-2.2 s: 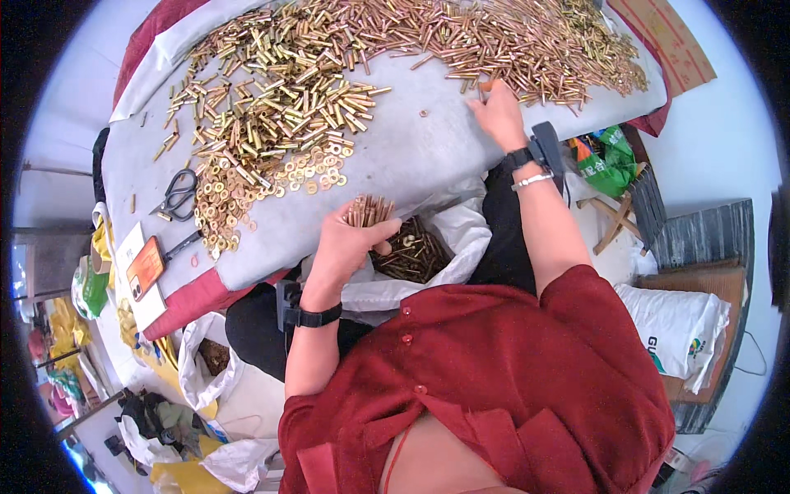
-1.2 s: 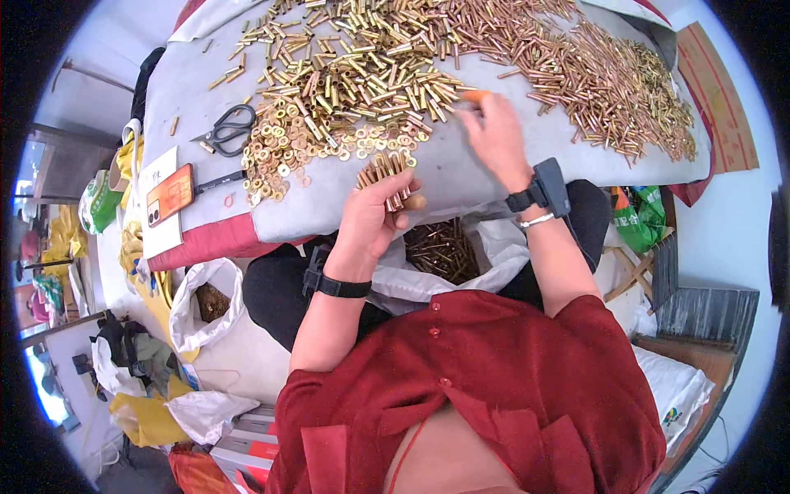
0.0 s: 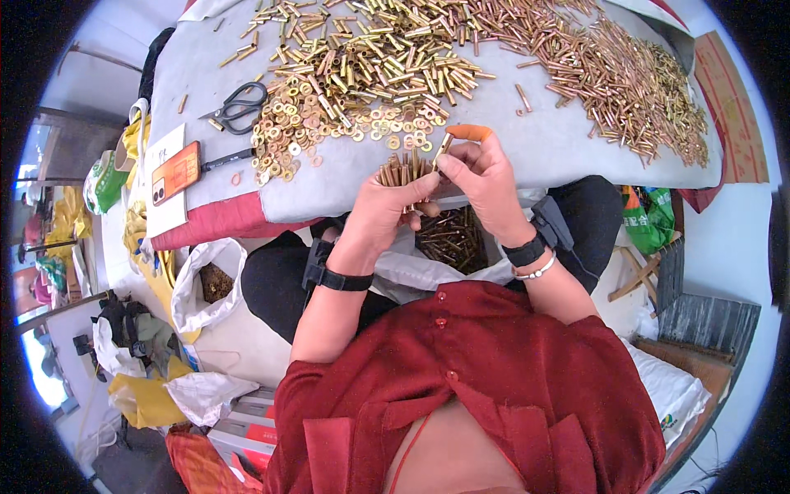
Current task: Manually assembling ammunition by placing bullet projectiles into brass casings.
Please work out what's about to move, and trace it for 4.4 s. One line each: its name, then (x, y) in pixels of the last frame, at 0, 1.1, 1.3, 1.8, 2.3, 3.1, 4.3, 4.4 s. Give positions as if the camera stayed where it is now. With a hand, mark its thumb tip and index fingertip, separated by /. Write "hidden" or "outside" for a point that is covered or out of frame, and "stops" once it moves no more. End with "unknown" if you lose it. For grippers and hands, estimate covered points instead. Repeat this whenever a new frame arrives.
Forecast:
bunch of copper-colored metal pins: (406, 178) (381, 165) (387, 164) (401, 163) (415, 156) (462, 150) (456, 150) (427, 152)
brass sleeve: (443, 147) (406, 150) (412, 156) (431, 160) (444, 152) hidden hidden hidden
left hand: (433, 177)/(432, 173) (410, 167)/(404, 161) (415, 168)/(407, 160) (433, 173)/(427, 164) (444, 163)/(436, 154) (474, 167)/(462, 153) (496, 174)/(487, 170) (459, 160)/(453, 157)
right hand: (445, 161)/(451, 133) (427, 151)/(439, 145) (434, 147)/(440, 144) (465, 151)/(468, 140) (506, 118)/(509, 111) (494, 141)/(485, 134) (513, 149)/(492, 150) (504, 136)/(471, 134)

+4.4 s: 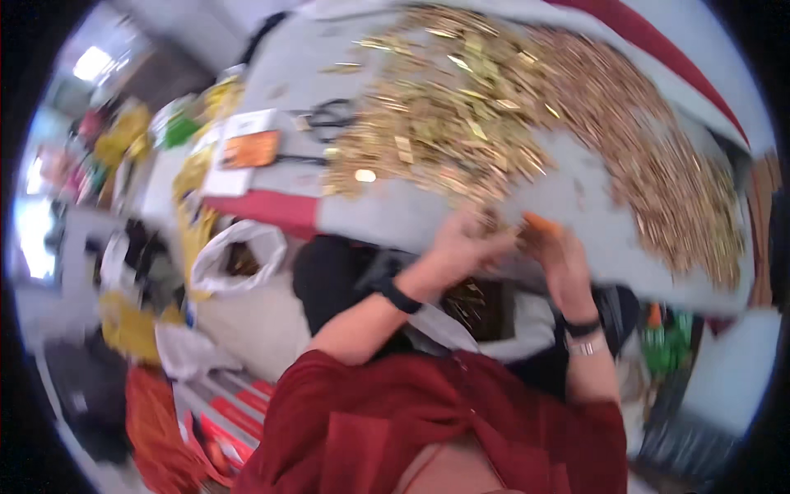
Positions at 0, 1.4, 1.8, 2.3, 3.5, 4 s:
bunch of copper-colored metal pins: (488, 222) (484, 227) (491, 228) (520, 277) (504, 225) (499, 228)
left hand: (513, 239)/(508, 235) (510, 244)/(506, 238) (516, 244)/(512, 237) (514, 300)/(515, 287) (521, 223)/(530, 221) (519, 222)/(518, 219)
right hand: (558, 230)/(530, 219) (578, 220)/(541, 241) (539, 234)/(531, 233) (568, 229)/(570, 225) (539, 230)/(542, 207) (621, 190)/(634, 177)

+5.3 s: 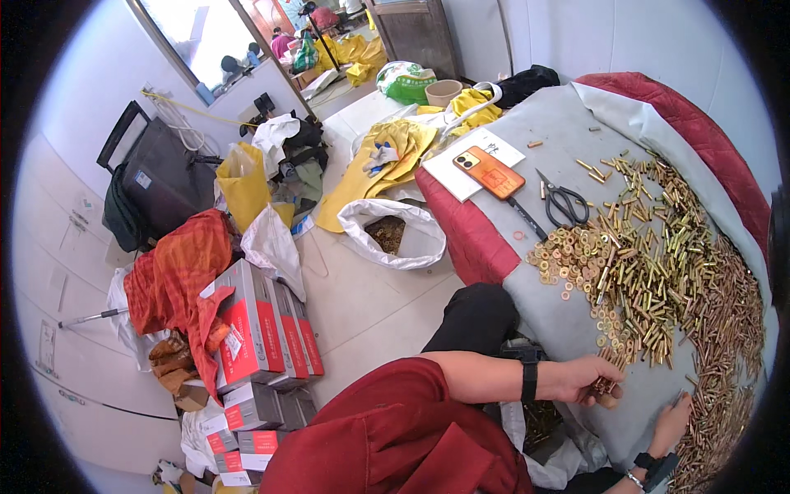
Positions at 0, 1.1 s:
right hand: (672, 409)/(686, 394) (666, 388)/(673, 379)

